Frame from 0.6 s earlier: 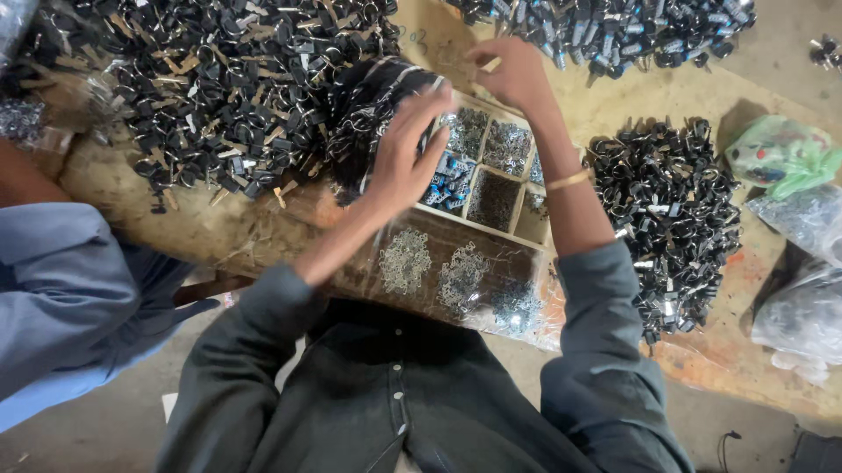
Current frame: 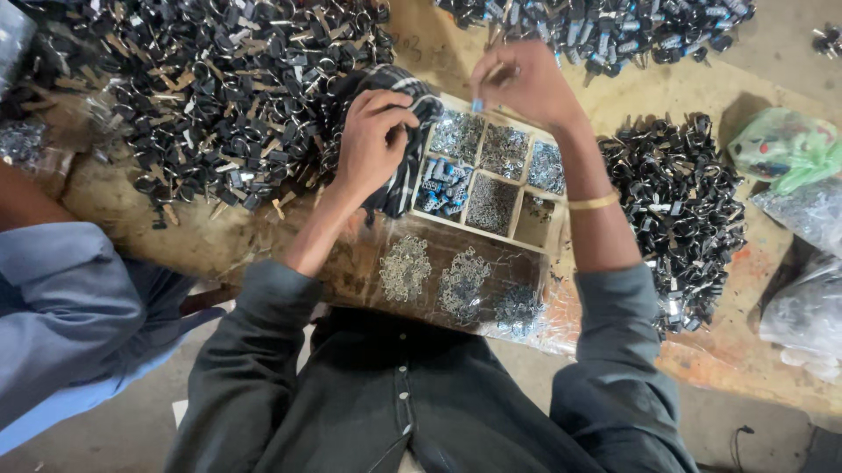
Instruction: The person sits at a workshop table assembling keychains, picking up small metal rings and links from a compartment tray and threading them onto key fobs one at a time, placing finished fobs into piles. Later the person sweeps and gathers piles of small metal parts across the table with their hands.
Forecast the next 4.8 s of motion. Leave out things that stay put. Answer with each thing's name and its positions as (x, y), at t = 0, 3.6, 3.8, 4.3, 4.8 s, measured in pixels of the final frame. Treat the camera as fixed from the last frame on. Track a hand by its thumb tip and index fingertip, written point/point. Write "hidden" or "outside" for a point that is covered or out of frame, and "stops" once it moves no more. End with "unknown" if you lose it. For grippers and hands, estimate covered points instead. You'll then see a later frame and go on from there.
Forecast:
left hand: (403, 127)/(411, 121) (404, 147)/(407, 137) (404, 147)/(407, 137) (402, 146)/(405, 138) (387, 149)/(391, 128)

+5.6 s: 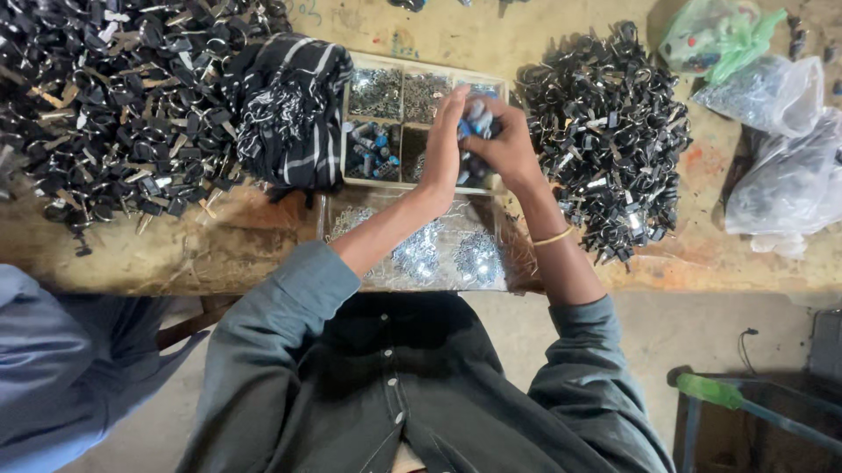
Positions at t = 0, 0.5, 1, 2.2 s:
handful of blue and grey key fob parts: (476, 121) (482, 155) (478, 162) (478, 162)
left hand: (455, 98)/(470, 86) (469, 113)/(488, 102) (421, 103)/(444, 96) (415, 187)/(415, 142)
right hand: (461, 143)/(461, 111) (492, 172)/(487, 143) (495, 145)/(493, 123) (508, 363)/(492, 363)

